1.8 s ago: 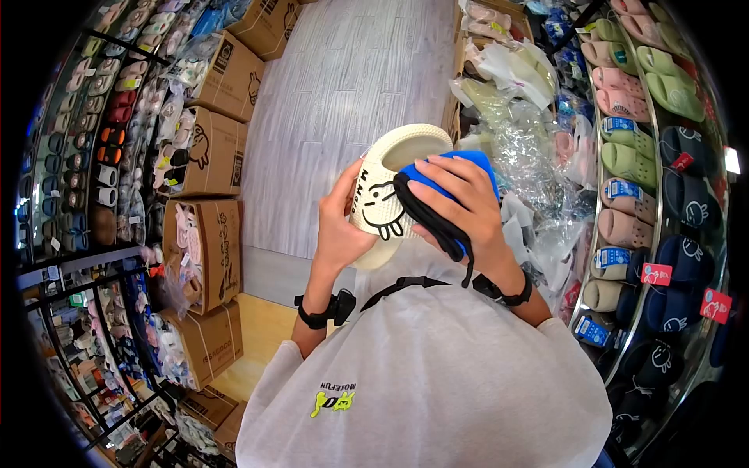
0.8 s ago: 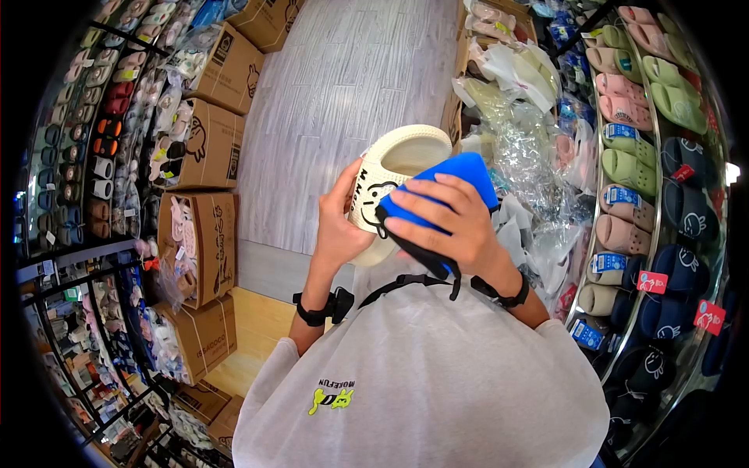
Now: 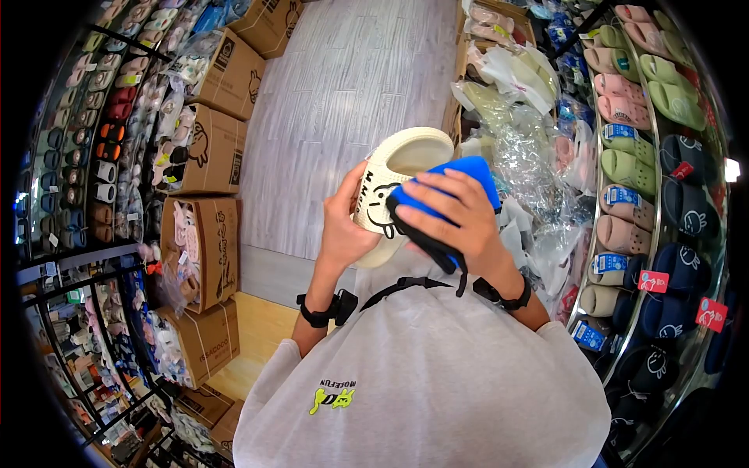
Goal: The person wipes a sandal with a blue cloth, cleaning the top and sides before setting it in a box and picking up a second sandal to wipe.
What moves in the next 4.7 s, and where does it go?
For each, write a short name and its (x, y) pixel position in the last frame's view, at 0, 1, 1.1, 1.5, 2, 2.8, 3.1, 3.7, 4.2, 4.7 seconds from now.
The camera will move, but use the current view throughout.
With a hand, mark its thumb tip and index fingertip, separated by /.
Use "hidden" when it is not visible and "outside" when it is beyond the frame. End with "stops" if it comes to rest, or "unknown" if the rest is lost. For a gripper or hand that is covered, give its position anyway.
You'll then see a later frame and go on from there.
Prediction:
blue cloth with black edging: (446, 208) (444, 213) (446, 212) hidden hidden (440, 221) (446, 219) (448, 224) (447, 227) (450, 221)

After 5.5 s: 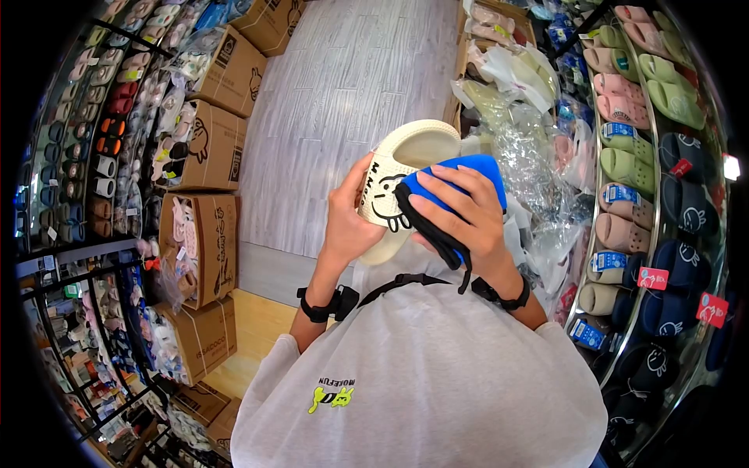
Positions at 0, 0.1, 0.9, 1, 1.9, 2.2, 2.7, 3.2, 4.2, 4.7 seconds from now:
blue cloth with black edging: (453, 205) (449, 207) (446, 202) (447, 201) (437, 200) (435, 201) (436, 202) (434, 203) (434, 205) (437, 209)
right hand: (415, 228)/(413, 196) (411, 234)/(409, 203) (409, 225)/(407, 191) (410, 218)/(411, 183) (402, 224)/(397, 188) (398, 229)/(390, 195) (400, 228)/(394, 191) (398, 229)/(391, 196) (397, 229)/(391, 197) (400, 238)/(394, 204)

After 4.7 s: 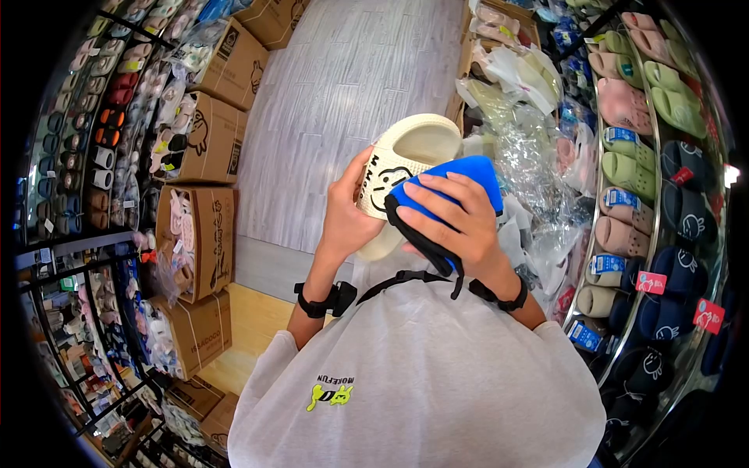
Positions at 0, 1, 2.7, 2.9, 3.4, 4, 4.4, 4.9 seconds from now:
right hand: (408, 236)/(404, 202) (410, 231)/(406, 198) (412, 224)/(410, 190) (412, 226)/(411, 192) (418, 220)/(417, 185) (415, 218)/(415, 184) (414, 218)/(414, 183) (413, 225)/(411, 193)

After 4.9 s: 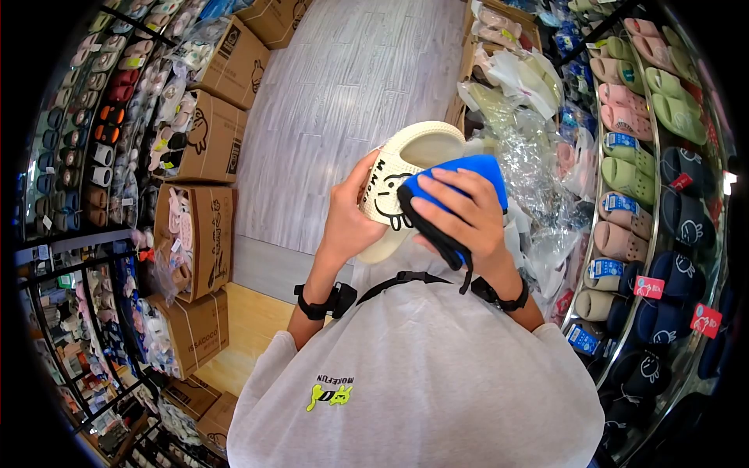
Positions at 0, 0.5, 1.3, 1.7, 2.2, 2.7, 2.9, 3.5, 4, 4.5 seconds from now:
blue cloth with black edging: (454, 205) (456, 197) (453, 201) (447, 203) (439, 209) (446, 207) stops
right hand: (417, 229)/(416, 197) (420, 225)/(418, 190) (414, 225)/(412, 189) (407, 235)/(401, 199) (400, 240)/(392, 207) (406, 241)/(398, 209) stops

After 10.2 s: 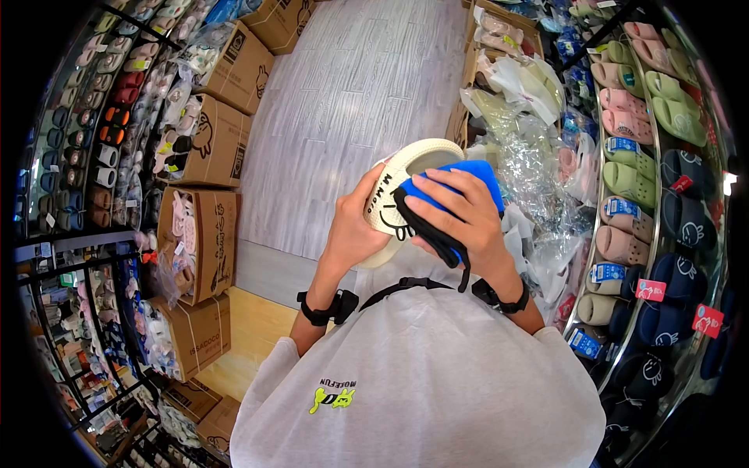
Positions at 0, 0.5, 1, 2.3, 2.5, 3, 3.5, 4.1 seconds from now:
right hand: (415, 231)/(411, 197) (414, 235)/(410, 201) (417, 232)/(415, 199) (416, 243)/(411, 209) (412, 249)/(408, 215) (416, 244)/(412, 210) (419, 232)/(418, 198) (412, 237)/(407, 205)

